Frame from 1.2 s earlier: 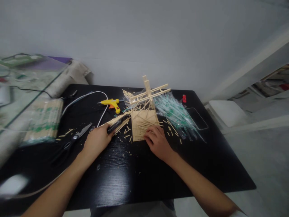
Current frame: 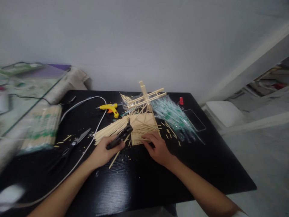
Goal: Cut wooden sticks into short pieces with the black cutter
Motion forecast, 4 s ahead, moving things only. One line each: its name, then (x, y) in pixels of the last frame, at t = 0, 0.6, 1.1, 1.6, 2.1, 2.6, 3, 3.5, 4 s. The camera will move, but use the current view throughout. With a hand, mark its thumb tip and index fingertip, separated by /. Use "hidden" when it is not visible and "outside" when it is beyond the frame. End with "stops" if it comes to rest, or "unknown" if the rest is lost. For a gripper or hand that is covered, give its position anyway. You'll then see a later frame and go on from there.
black cutter: (120, 137) (126, 140) (123, 140) (123, 138) (115, 132) (127, 141) (131, 142) stops
long wooden stick: (118, 153) (152, 160) (151, 162) (164, 139) (136, 158) (146, 157) hidden hidden hidden
left hand: (124, 142)/(120, 148) (127, 144)/(126, 147) (130, 146)/(129, 148) (128, 144)/(127, 146) (125, 139)/(125, 141) (130, 145)/(130, 148) (125, 147)/(128, 139) (127, 148)/(130, 143) (128, 150)/(130, 146)
right hand: (144, 141)/(141, 139) (145, 139)/(141, 143) (136, 156)/(140, 154) (147, 144)/(142, 142) (135, 166)/(141, 172) (137, 148)/(133, 149) (141, 144)/(139, 144) (142, 143)/(142, 146) (142, 144)/(143, 148)

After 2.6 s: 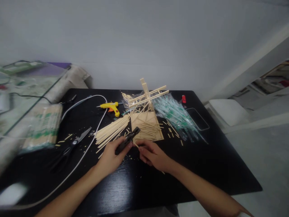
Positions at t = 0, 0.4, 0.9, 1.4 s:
black cutter: (128, 140) (132, 141) stops
left hand: (131, 144)/(131, 147) (126, 146)/(129, 138) (128, 147)/(131, 142) (129, 149)/(131, 145)
right hand: (139, 148)/(135, 148) (143, 143)/(140, 144) (144, 143)/(144, 145) (144, 143)/(145, 147)

